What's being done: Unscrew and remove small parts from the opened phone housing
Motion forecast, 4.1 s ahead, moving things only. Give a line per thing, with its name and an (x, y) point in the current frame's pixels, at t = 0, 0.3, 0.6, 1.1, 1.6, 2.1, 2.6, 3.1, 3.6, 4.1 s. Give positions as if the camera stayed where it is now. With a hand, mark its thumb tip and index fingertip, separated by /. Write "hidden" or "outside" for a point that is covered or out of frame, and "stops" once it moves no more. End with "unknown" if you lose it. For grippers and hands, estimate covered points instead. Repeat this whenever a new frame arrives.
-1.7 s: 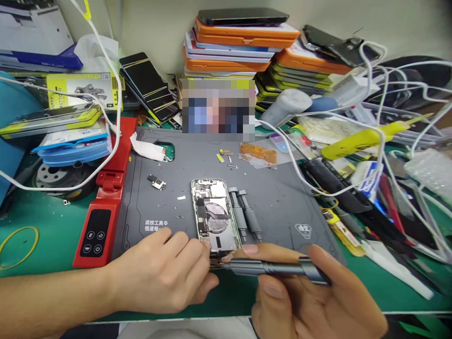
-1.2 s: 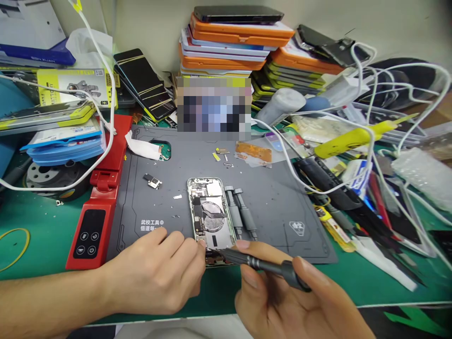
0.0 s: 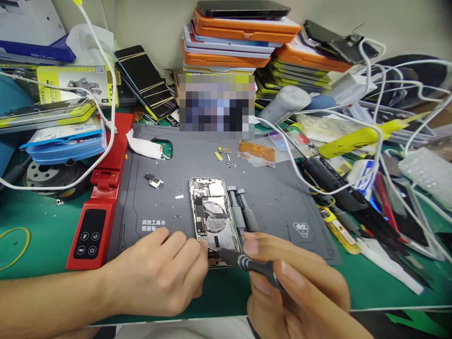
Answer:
grey precision screwdriver: (246, 263) (246, 262) (244, 261) (234, 257) (229, 257) (353, 258) (257, 212) (260, 212) (254, 220) (246, 210)
left hand: (198, 262)/(196, 257) (198, 263)/(202, 249) (199, 264)/(204, 246) (198, 261)/(199, 252) (196, 258)/(195, 254) (195, 257)/(201, 244) stops
right hand: (255, 257)/(286, 269) (258, 270)/(264, 267) (262, 260)/(263, 265) (255, 265)/(243, 266) (250, 260)/(254, 265) (336, 248)/outside (253, 202)/(245, 204) (247, 206)/(248, 216) (261, 219)/(255, 223) (248, 204)/(244, 205)

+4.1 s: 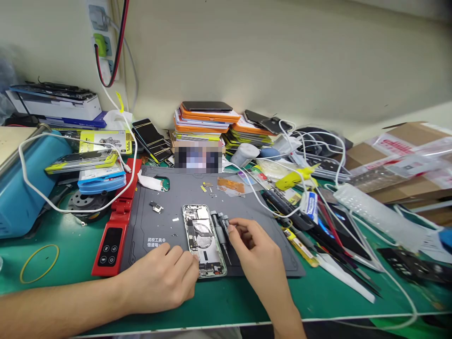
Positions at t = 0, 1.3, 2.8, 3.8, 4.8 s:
grey precision screwdriver: (225, 230) (207, 239) (237, 245) stops
left hand: (193, 269)/(196, 260) (199, 284)/(193, 267) (207, 271)/(218, 269) (201, 264)/(214, 267) (209, 269)/(219, 270)
right hand: (230, 225)/(229, 227) (206, 242)/(203, 231) (250, 237)/(246, 216) (251, 237)/(247, 219) (247, 235)/(242, 217)

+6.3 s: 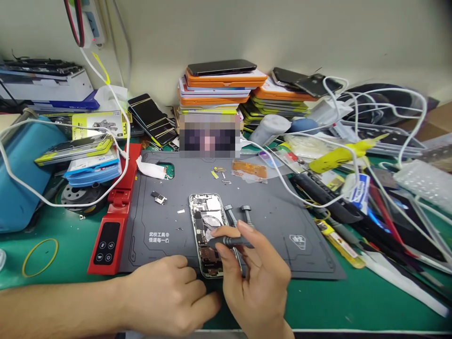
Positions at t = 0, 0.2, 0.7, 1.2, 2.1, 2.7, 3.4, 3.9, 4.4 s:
grey precision screwdriver: (227, 242) (226, 242) (218, 243) (213, 246) (210, 252) (216, 252) stops
right hand: (221, 244)/(228, 227) (220, 244)/(226, 225) (220, 253)/(223, 228) (222, 254)/(214, 234) (223, 256)/(218, 247) (225, 260)/(220, 241) (226, 257)/(226, 244) stops

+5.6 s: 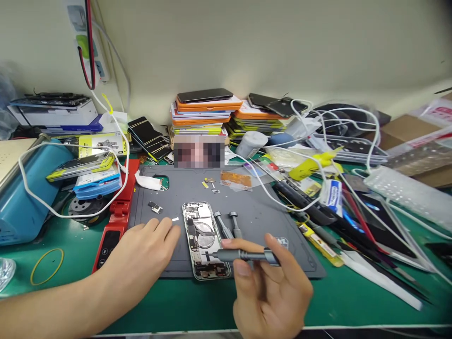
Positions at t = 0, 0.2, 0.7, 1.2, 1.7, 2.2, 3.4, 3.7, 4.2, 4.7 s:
grey precision screwdriver: (242, 255) (249, 261) (256, 265) (258, 266) (255, 262) (254, 261) (198, 253) (217, 249) (240, 253) (237, 248)
left hand: (165, 234)/(169, 241) (147, 240)/(163, 243) (173, 245)/(174, 252) (200, 263)/(191, 264) (197, 263)/(192, 265) (193, 265)/(197, 261) (198, 292)/(186, 299) (197, 281)/(184, 297) (204, 279)/(215, 261) (203, 272)/(216, 279)
right hand: (238, 259)/(270, 237) (241, 266)/(271, 246) (243, 267)/(283, 254) (243, 266)/(293, 253) (241, 264)/(286, 248) (240, 262)/(284, 247) (201, 259)/(189, 257) (218, 257)/(225, 241) (251, 254)/(264, 225) (246, 247)/(255, 219)

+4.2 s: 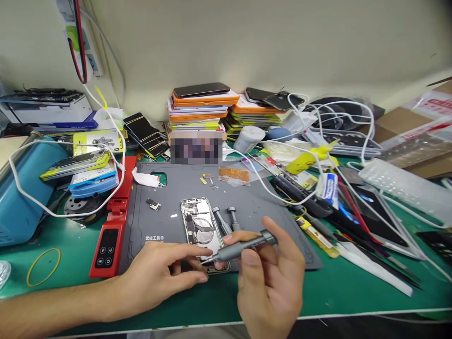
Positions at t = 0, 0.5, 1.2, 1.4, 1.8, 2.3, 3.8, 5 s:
grey precision screwdriver: (239, 248) (235, 243) (231, 241) (236, 241) (236, 241) (238, 243) (222, 249) (217, 255)
left hand: (203, 275)/(214, 257) (202, 268)/(215, 274) (205, 273)/(212, 279) (203, 271)/(217, 271) (202, 267)/(219, 268) (202, 271)/(219, 265) (191, 276)/(194, 262) (191, 276)/(193, 265)
right hand: (250, 249)/(263, 220) (244, 242)/(253, 214) (242, 238)/(246, 211) (248, 239)/(251, 212) (250, 239)/(252, 214) (254, 238)/(257, 213) (221, 254)/(223, 233) (226, 257)/(228, 244)

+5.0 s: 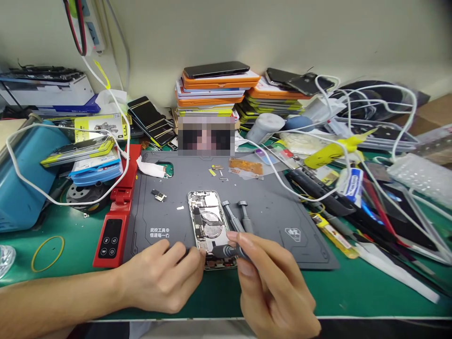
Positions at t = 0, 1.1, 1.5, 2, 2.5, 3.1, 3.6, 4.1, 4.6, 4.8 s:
grey precision screwdriver: (228, 251) (225, 252) (227, 253) (226, 254) (225, 255) (224, 254) (225, 252) (228, 249) (252, 252) (289, 255)
left hand: (197, 269)/(199, 258) (198, 270)/(199, 260) (198, 270)/(198, 260) (198, 269)/(199, 260) (198, 270)/(199, 260) (199, 267)/(199, 259) (206, 265)/(195, 264) (214, 294)/(200, 302) (214, 257)/(211, 268) (212, 263)/(220, 262)
right hand: (236, 253)/(245, 242) (239, 255)/(239, 241) (242, 254)/(241, 241) (239, 254)/(241, 243) (240, 255)/(235, 244) (235, 255)/(232, 242) (234, 251)/(230, 238) (236, 253)/(233, 234) (237, 248)/(271, 229) (263, 251)/(331, 238)

